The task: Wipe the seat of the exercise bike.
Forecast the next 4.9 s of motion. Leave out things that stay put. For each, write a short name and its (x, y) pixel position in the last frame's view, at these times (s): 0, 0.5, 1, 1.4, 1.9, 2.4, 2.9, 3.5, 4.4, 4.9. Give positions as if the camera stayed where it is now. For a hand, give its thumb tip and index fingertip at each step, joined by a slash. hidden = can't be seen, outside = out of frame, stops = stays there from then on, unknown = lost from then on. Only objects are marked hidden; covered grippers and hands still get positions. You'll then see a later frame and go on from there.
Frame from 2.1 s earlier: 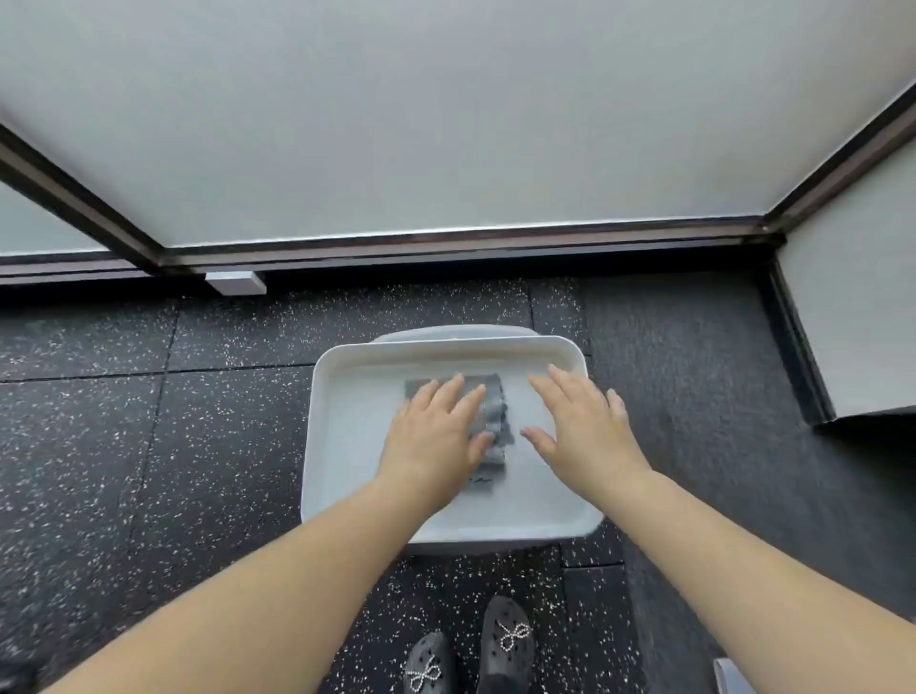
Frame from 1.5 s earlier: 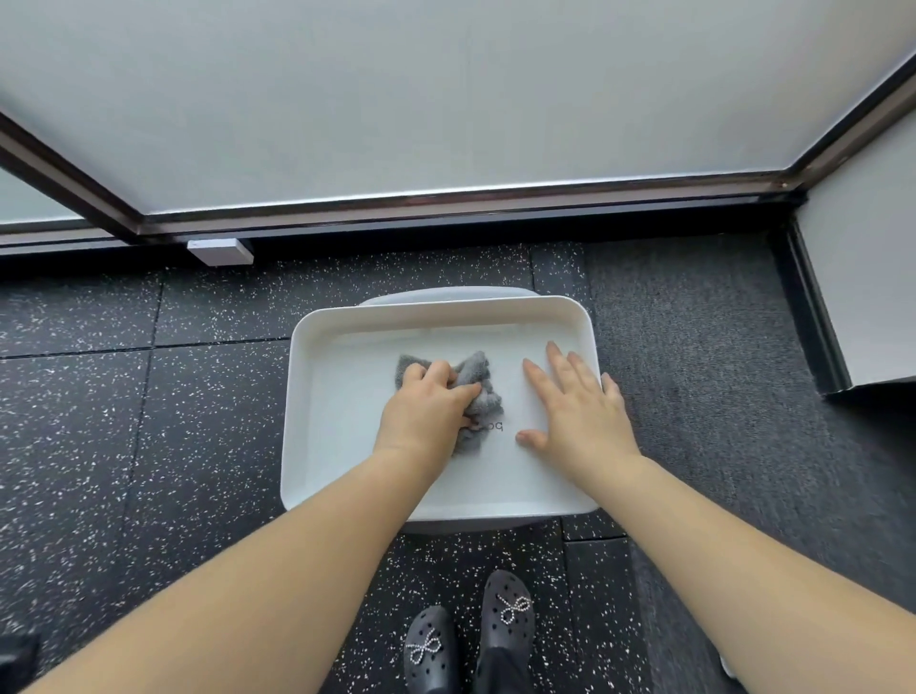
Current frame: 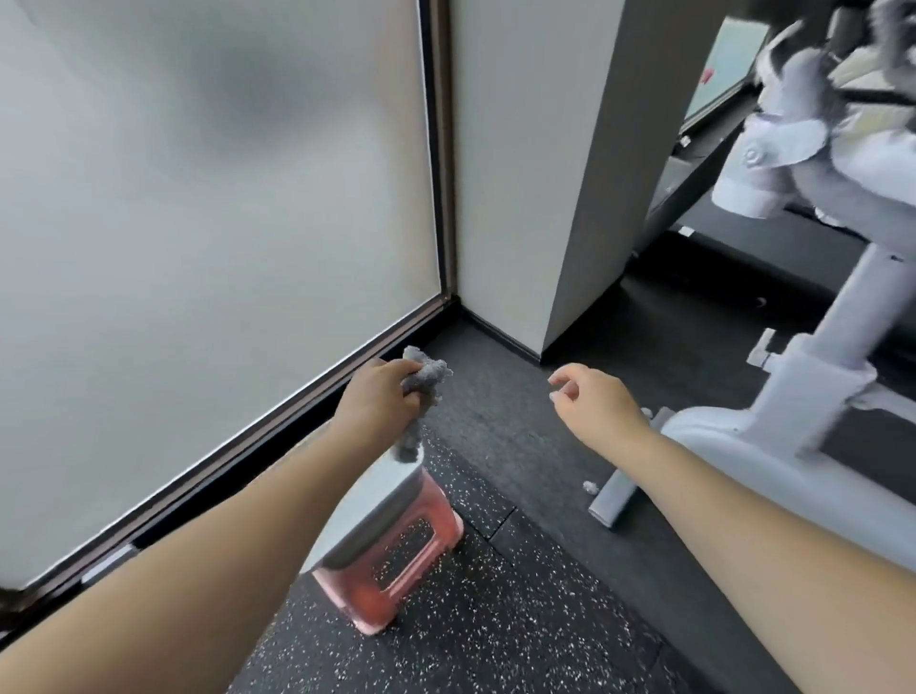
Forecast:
gray rag: (419, 389) (616, 551) outside outside outside outside outside outside outside outside
left hand: (410, 394)/(422, 365) (615, 544)/(619, 509) outside outside outside outside outside outside outside outside
right hand: (556, 388)/(551, 381) (772, 556)/(752, 540) outside outside outside outside outside outside outside outside

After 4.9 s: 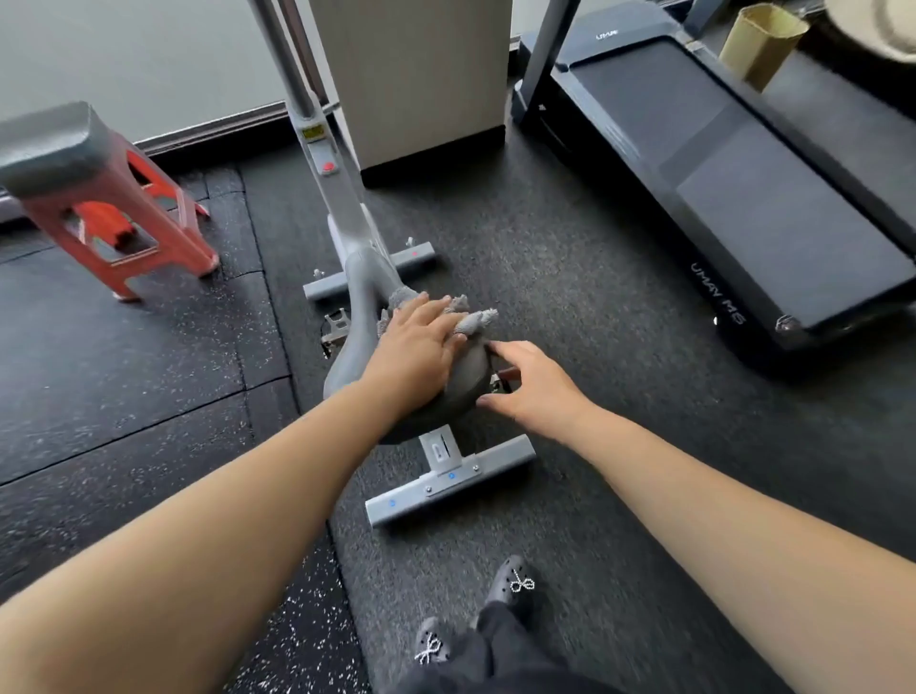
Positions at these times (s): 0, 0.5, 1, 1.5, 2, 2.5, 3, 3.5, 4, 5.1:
gray rag: (447, 323) (449, 356) (375, 363) (371, 266) (380, 273) (450, 368) (376, 371) (364, 324) (364, 302) (410, 373)
left hand: (461, 328)/(462, 304) (464, 391)/(460, 333) (393, 380)/(365, 337) (379, 269)/(344, 253) (439, 277)/(424, 292) (465, 404)/(480, 360) (412, 368)/(372, 336) (355, 312)/(351, 317) (376, 299)/(340, 283) (443, 404)/(435, 364)
right hand: (476, 401)/(483, 348) (503, 402)/(480, 354) (435, 386)/(460, 311) (436, 395)/(450, 304) (483, 311)/(475, 298) (496, 302)/(485, 293) (436, 332)/(446, 305) (437, 334)/(447, 306) (436, 338)/(445, 307) (480, 304)/(473, 302)

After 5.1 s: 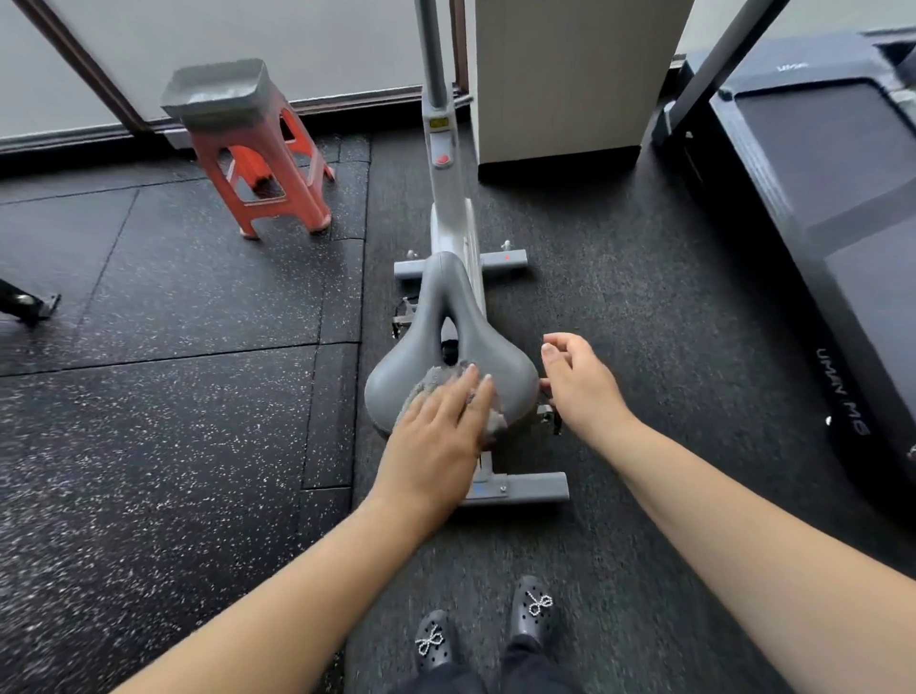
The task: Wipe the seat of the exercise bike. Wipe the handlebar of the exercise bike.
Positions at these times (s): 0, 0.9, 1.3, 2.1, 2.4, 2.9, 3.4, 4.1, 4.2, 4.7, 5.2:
gray rag: (451, 393) (449, 372) (524, 338) (901, 200) (843, 134) outside outside outside outside outside outside
left hand: (474, 436)/(479, 391) (440, 337)/(463, 334) (491, 276)/(549, 299) (837, 120)/(841, 168) (837, 57)/(781, 52) outside outside outside outside outside outside
right hand: (543, 344)/(538, 339) (553, 327)/(541, 312) (544, 318)/(543, 317) outside (892, 81)/(886, 38) outside outside outside outside outside outside

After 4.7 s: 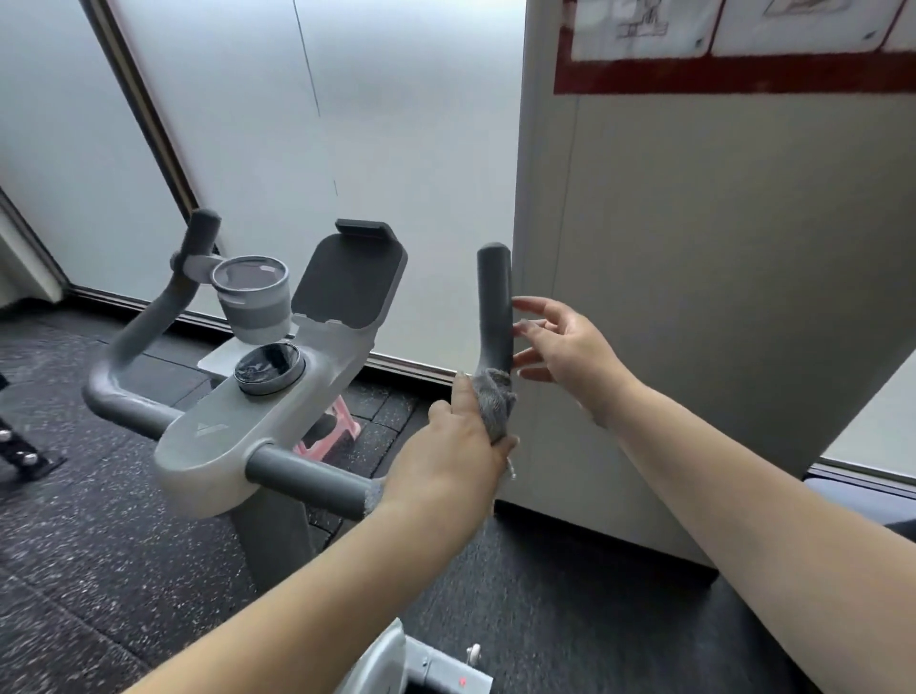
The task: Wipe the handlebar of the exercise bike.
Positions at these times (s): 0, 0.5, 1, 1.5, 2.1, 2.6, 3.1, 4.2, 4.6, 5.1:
gray rag: (490, 408) (479, 398) (502, 310) (517, 266) (500, 267) (489, 366) (456, 407) (474, 446) (324, 442) (313, 456)
left hand: (508, 429)/(463, 370) (473, 380)/(481, 407) (511, 301)/(489, 303) (525, 250)/(490, 229) (500, 225)/(485, 227) (497, 312)/(487, 326) (467, 352)/(466, 378) (485, 463)/(473, 387) (323, 427)/(319, 432) (320, 463)/(338, 452)
right hand: (522, 319)/(509, 301) (531, 316)/(512, 310) (544, 314)/(523, 305) (546, 321)/(528, 309) (533, 351)/(499, 313) (491, 247)/(484, 240) (485, 261)/(478, 247) (480, 338)/(511, 278) (480, 346)/(503, 283) (482, 345)/(506, 284)

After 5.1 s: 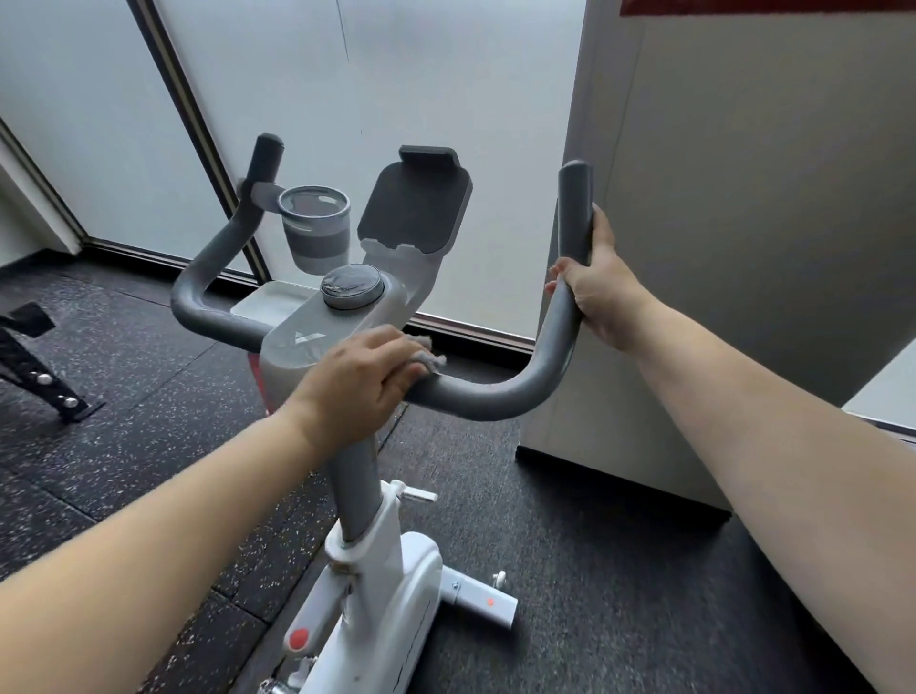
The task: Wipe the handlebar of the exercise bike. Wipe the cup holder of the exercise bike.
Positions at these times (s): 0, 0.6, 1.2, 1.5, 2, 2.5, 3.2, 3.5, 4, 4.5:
gray rag: (415, 358) (427, 352) (428, 356) (303, 266) (277, 301) (310, 306) (368, 266) (341, 253) (363, 263) (327, 261)
left hand: (427, 361)/(433, 357) (432, 339)/(427, 341) (434, 366)/(430, 351) (318, 272)/(320, 252) (275, 283)/(293, 274) (303, 327)/(325, 303) (365, 282)/(387, 264) (336, 274)/(354, 253) (358, 274)/(367, 251) (312, 266)/(335, 242)
right hand: (560, 264)/(584, 205) (561, 263)/(577, 200) (568, 260)/(585, 210) (466, 255)/(452, 219) (346, 318)/(360, 239) (359, 316)/(369, 237) (358, 313)/(375, 225) stops

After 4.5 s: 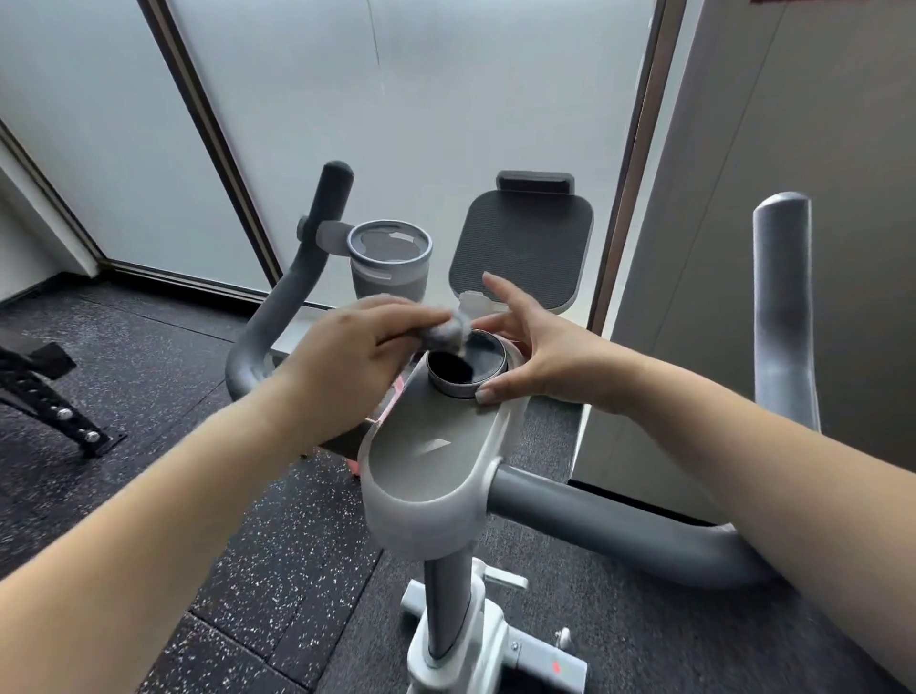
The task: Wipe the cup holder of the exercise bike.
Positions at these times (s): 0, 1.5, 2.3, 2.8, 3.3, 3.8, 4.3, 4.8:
gray rag: (441, 333) (403, 426) (285, 390) (279, 378) (275, 336) (323, 240) (289, 224) (359, 177)
left hand: (421, 341)/(450, 309) (383, 434)/(405, 403) (273, 389)/(292, 377) (261, 382)/(294, 365) (273, 344)/(290, 309) (321, 247)/(288, 212) (278, 222)/(285, 206) (359, 177)/(352, 166)
right hand: (480, 402)/(487, 281) (571, 328)/(526, 299) (476, 297)/(429, 281) (363, 275)/(358, 220) (360, 279)/(381, 210) stops

